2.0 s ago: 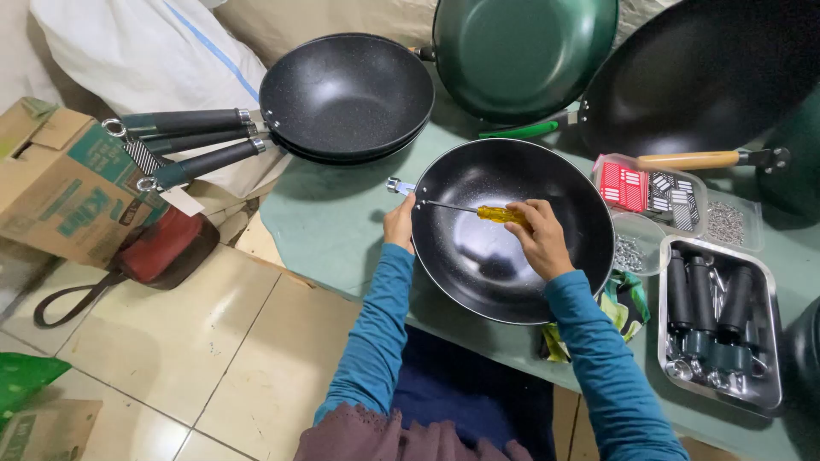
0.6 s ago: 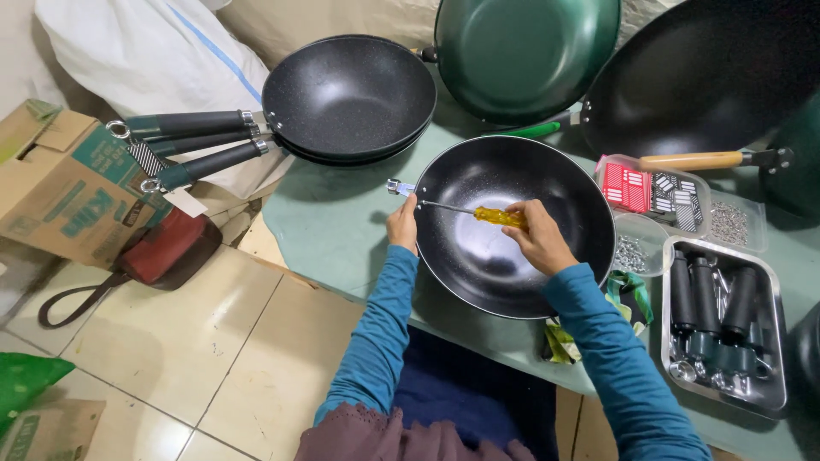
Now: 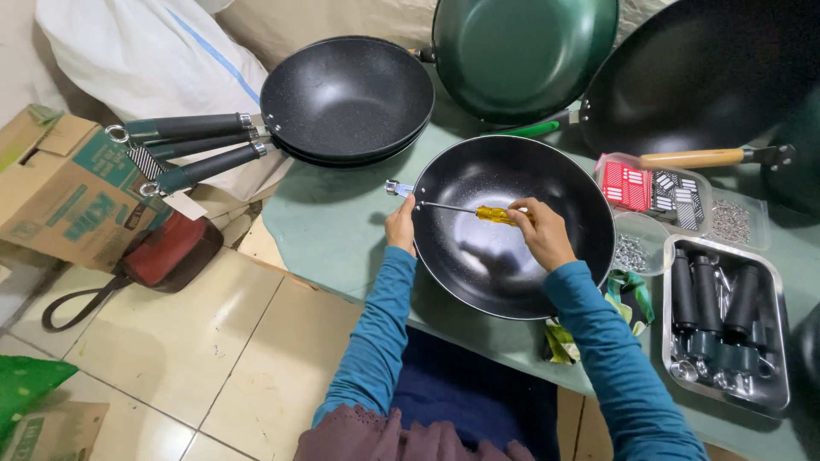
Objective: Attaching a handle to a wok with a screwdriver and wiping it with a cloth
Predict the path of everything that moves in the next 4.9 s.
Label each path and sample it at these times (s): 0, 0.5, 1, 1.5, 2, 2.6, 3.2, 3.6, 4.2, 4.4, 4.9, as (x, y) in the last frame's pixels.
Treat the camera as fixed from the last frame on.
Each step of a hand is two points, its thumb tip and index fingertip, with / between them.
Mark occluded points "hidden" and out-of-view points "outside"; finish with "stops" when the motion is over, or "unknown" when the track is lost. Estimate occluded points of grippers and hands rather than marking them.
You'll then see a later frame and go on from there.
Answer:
right hand: (510, 210)/(510, 205) (510, 221)/(511, 191) (503, 226)/(510, 205) (515, 211)/(514, 214) (518, 214)/(517, 210) (524, 217)/(525, 211) stops

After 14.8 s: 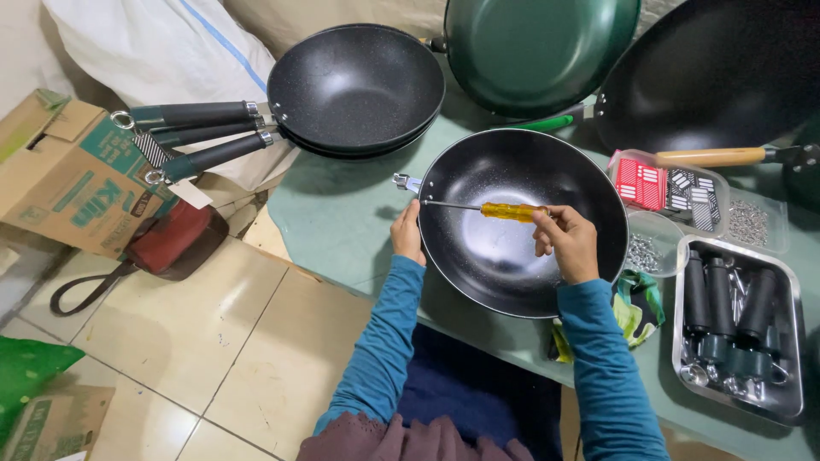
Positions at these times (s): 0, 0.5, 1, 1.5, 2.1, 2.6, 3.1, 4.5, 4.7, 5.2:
yellow-handled screwdriver: (489, 210) (491, 213) (491, 211) (491, 212) (492, 213) (491, 213) (492, 212) (510, 224) (532, 232) (683, 317)
left hand: (417, 200)/(417, 200) (417, 201)/(417, 200) (416, 200)/(416, 199) (416, 200)/(414, 199) (417, 200)/(415, 199) (417, 200)/(416, 199) (417, 199)/(416, 198) (417, 200)/(419, 201) (417, 205)/(405, 201) (634, 317)/(641, 298)
right hand: (533, 212)/(537, 212) (535, 215)/(538, 206) (533, 219)/(539, 204) (532, 222)/(537, 207) (535, 220)/(542, 201) (536, 215)/(536, 213) (539, 216)/(540, 208) (549, 222)/(549, 222) (574, 235)/(573, 232) (713, 365)/(720, 364)

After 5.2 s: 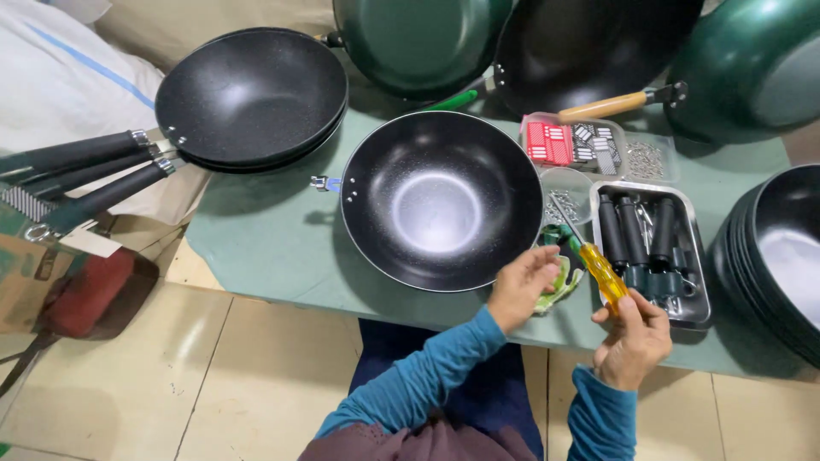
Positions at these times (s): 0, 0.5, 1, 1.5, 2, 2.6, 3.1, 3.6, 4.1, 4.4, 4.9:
black wok with metal handle bracket: (442, 201) (442, 201) (442, 201) (442, 207) (447, 228) (443, 225) stops
yellow-handled screwdriver: (593, 260) (582, 288) (570, 254) (575, 267) stops
black wok handle: (612, 232) (612, 232) (612, 232) (612, 232) (612, 232) (612, 232) (612, 232) (612, 232) (612, 232) (608, 234) (637, 240)
left hand: (554, 269)/(559, 251) (579, 292)/(572, 271) (532, 267)/(538, 272) (462, 281)/(476, 291) (356, 229)/(356, 239) (353, 235)/(347, 222) (350, 228)/(342, 215) (372, 208)/(356, 183) (585, 268)/(576, 259) (562, 241)/(557, 244) (545, 252)/(548, 256)
right hand: (626, 297)/(632, 294) (580, 317)/(597, 312) (557, 273)/(557, 262) (493, 280)/(482, 281) (465, 318)/(454, 311) (402, 309)/(385, 291) (463, 308)/(461, 301) (528, 300)/(505, 289) (612, 257)/(628, 245) (600, 260)/(621, 250) (646, 254)/(658, 246)

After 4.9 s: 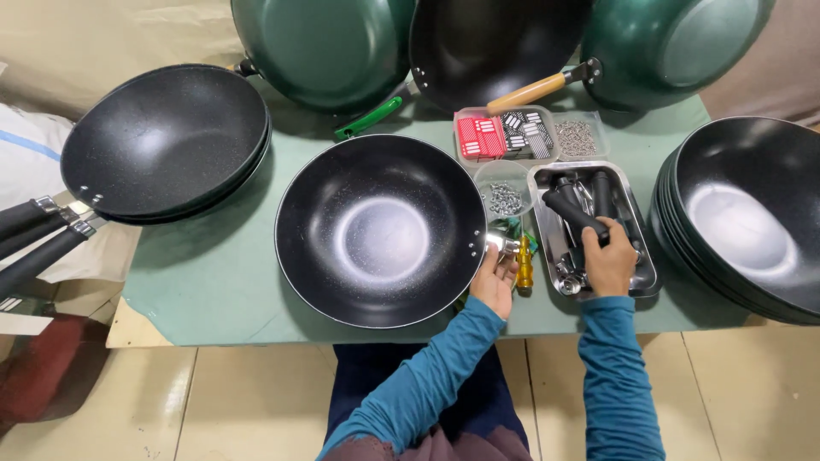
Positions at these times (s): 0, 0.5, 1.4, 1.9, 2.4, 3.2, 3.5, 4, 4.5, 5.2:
black wok handle: (575, 216) (588, 270) (569, 268) (566, 265) (567, 266) (585, 272) (584, 271) (576, 263) (569, 266) (561, 260)
left hand: (494, 243)/(498, 245) (513, 251)/(509, 242) (508, 248)/(507, 242) (509, 249)/(509, 241) (511, 249)/(512, 241) (510, 249)/(512, 242) (511, 248)/(513, 241) (511, 248)/(513, 241) (504, 247)/(509, 239) (501, 245)/(508, 236)
right hand: (588, 227)/(600, 218) (629, 277)/(608, 267) (616, 274)/(612, 269) (614, 270)/(608, 266) (615, 269)/(612, 262) (619, 268)/(599, 265) (619, 264)/(599, 269) (602, 250)/(594, 266) (591, 254)/(593, 267) (574, 248)/(572, 262)

